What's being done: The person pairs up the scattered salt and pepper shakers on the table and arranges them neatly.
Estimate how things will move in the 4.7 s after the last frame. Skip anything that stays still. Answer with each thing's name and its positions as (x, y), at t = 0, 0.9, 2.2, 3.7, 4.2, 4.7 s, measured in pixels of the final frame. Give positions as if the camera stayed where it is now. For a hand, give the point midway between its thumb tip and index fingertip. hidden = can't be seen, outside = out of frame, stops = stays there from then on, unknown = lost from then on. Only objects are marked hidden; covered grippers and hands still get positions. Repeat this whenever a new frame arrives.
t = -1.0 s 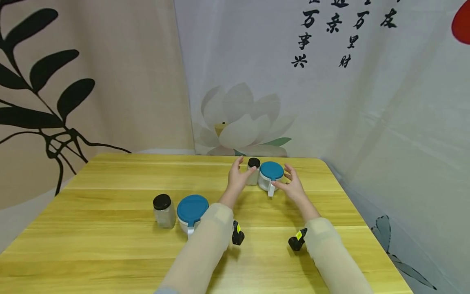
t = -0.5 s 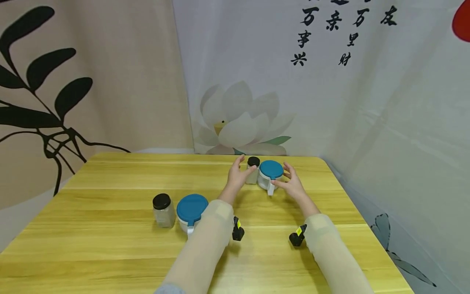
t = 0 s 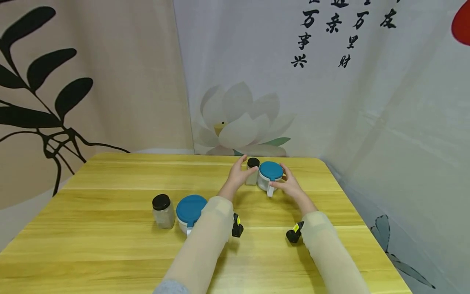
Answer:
left hand: (247, 160) (249, 160) (250, 163) (251, 167) stops

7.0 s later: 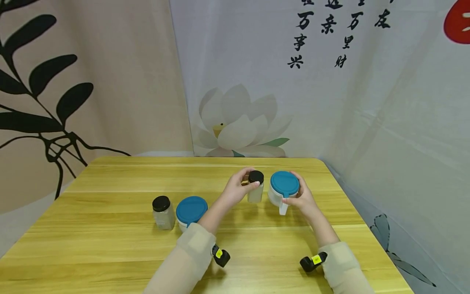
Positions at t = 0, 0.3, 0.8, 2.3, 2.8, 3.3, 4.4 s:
glass shaker with black lid: (256, 186) (254, 188) (253, 192) (242, 202) (240, 204) (241, 206) (243, 210)
white seasoning jar with blue lid: (283, 190) (283, 192) (282, 194) (274, 201) (270, 203) (269, 205) (271, 210)
left hand: (254, 176) (253, 178) (251, 182) (241, 192) (238, 194) (239, 197) (241, 199)
right hand: (282, 185) (281, 186) (280, 189) (273, 195) (268, 198) (268, 199) (269, 204)

